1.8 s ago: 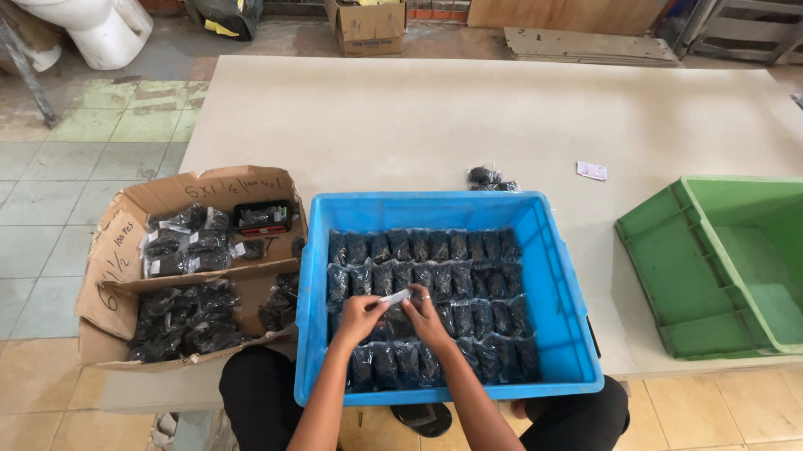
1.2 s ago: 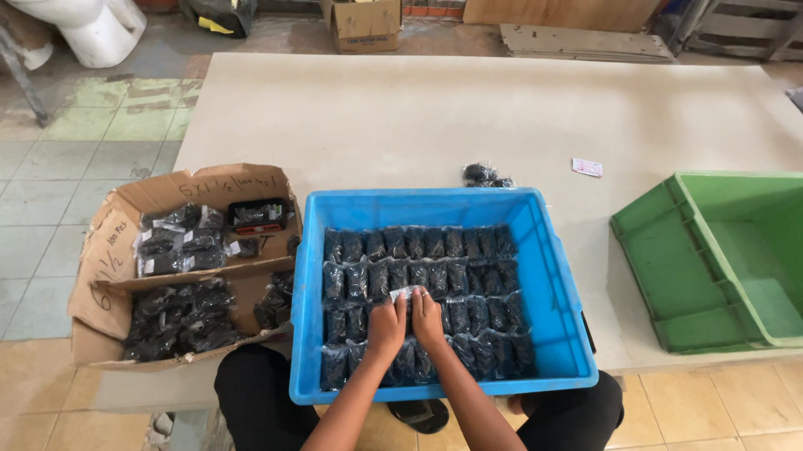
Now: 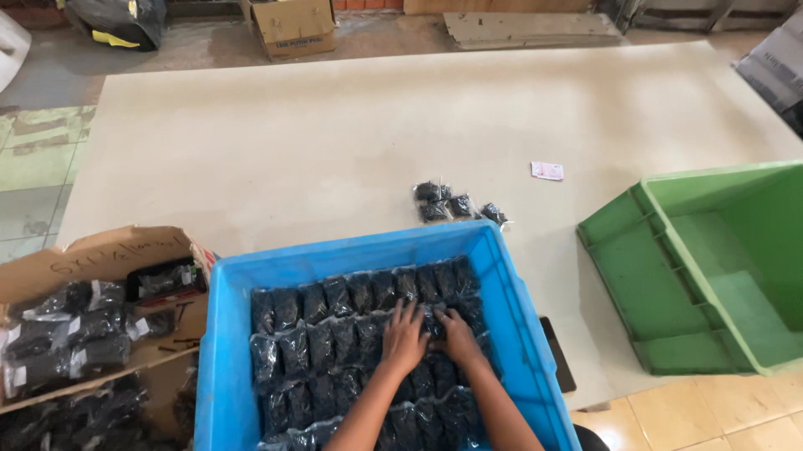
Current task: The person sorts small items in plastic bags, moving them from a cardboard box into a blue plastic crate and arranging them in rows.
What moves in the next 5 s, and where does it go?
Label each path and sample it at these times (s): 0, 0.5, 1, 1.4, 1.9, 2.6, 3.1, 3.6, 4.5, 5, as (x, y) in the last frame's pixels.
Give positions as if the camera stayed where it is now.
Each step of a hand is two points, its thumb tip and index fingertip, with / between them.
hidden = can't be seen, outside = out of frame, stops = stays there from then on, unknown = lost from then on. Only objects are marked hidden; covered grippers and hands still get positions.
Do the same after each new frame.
clear bag of black screws: (432, 322) (431, 321) hidden hidden hidden hidden hidden (439, 337) stops
clear bag of black screws with white label: hidden hidden hidden hidden (48, 450) (62, 442) (216, 416) (352, 418) (367, 408) (364, 417)
left hand: (428, 334)/(423, 305) (431, 343)/(425, 314) (217, 393)/(211, 376) outside outside outside (57, 449)/(64, 435) outside/(352, 405) (360, 381)/(360, 377) (356, 386)/(358, 379)
right hand: (430, 345)/(434, 307) (432, 344)/(433, 311) (286, 376)/(284, 325) (85, 450)/(28, 417) (58, 444)/(44, 439) (77, 417)/(92, 416) (249, 392)/(261, 413) (373, 384)/(388, 408) (376, 378)/(371, 380) (364, 385)/(365, 386)

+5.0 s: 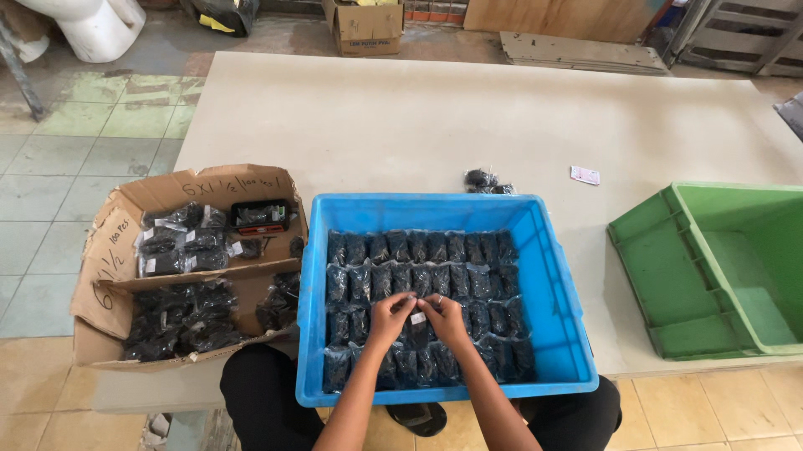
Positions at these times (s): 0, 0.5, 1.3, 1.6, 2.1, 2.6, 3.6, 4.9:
clear bag of black screws with white label: (417, 326) (421, 314) (412, 290) (417, 289) (414, 306) (405, 296) (395, 296) (442, 303)
left hand: (415, 299)/(416, 295) (432, 302)/(425, 300) (421, 290)/(412, 295) (414, 291)/(407, 287) (396, 286)/(398, 291) (376, 279)/(385, 284) (378, 271)/(395, 270) (426, 277)/(441, 276)
right hand: (419, 303)/(418, 305) (439, 295)/(431, 299) (422, 303)/(422, 289) (421, 309)/(427, 293) (436, 298)/(434, 298) (420, 311)/(425, 308) (410, 317)/(408, 304) (427, 324)/(447, 297)

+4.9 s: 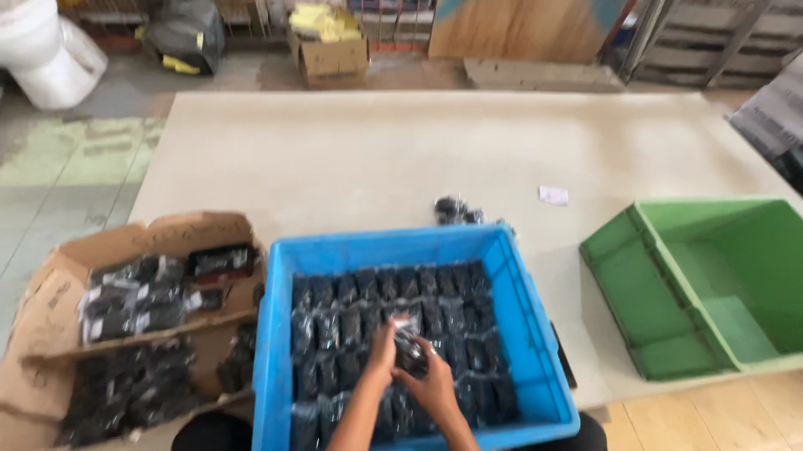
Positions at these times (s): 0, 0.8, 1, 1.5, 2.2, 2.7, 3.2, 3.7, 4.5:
clear bag of black screws with white label: (409, 346) (468, 309) (468, 310) hidden hidden hidden hidden hidden (466, 318)
clear bag of black screws: hidden hidden hidden hidden hidden (182, 400) (190, 388) (271, 372) (378, 368)
left hand: (390, 319)/(408, 316) (445, 350)/(455, 322) (447, 349)/(456, 321) (426, 366)/(423, 339) (118, 367)/(109, 362) (146, 415)/(132, 384) (130, 398)/(120, 391) (168, 369)/(175, 369) (373, 364)/(374, 371)
right hand: (392, 372)/(413, 339) (461, 321)/(472, 300) (460, 320)/(470, 303) (448, 316)/(463, 293) (165, 374)/(148, 338) (191, 405)/(188, 397) (180, 382)/(194, 380) (288, 356)/(258, 356) (380, 372)/(376, 357)

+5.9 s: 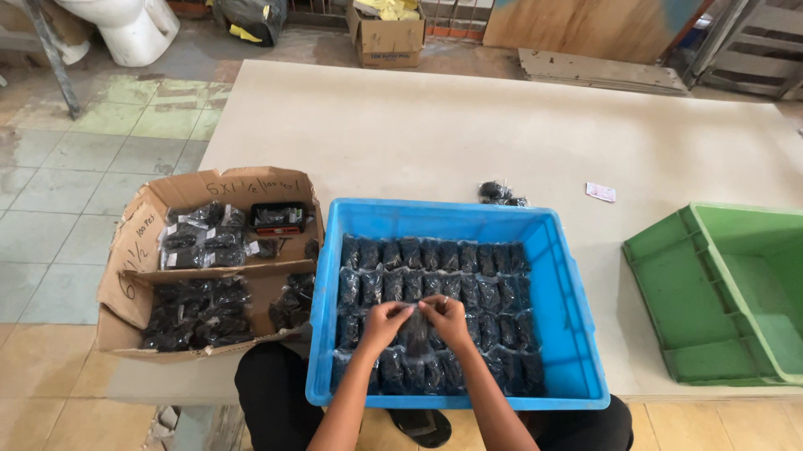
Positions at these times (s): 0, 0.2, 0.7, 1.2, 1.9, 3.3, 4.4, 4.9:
clear bag of black screws: (415, 331) (421, 335) (422, 337) (401, 296) (401, 301) (408, 328) (411, 334) (407, 329)
left hand: (413, 310)/(413, 309) (414, 327)/(412, 323) (416, 315)/(414, 316) (385, 278)/(388, 285) (378, 285)/(382, 287) (408, 306)/(412, 315) (408, 311)/(409, 314) (399, 305)/(404, 308)

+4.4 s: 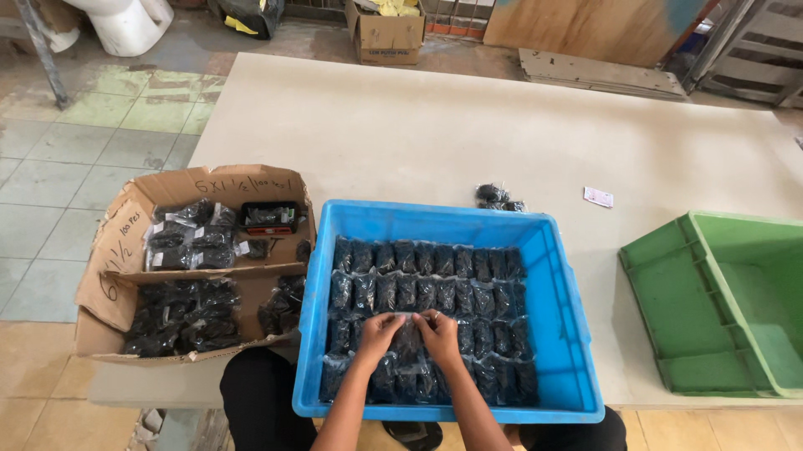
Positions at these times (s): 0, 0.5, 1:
clear bag of black screws: (408, 341) (404, 336) (391, 322)
left hand: (405, 317)/(406, 321) (396, 311)/(401, 315) (387, 309)/(385, 305)
right hand: (415, 316)/(415, 320) (419, 308)/(409, 322) (400, 332)/(400, 328)

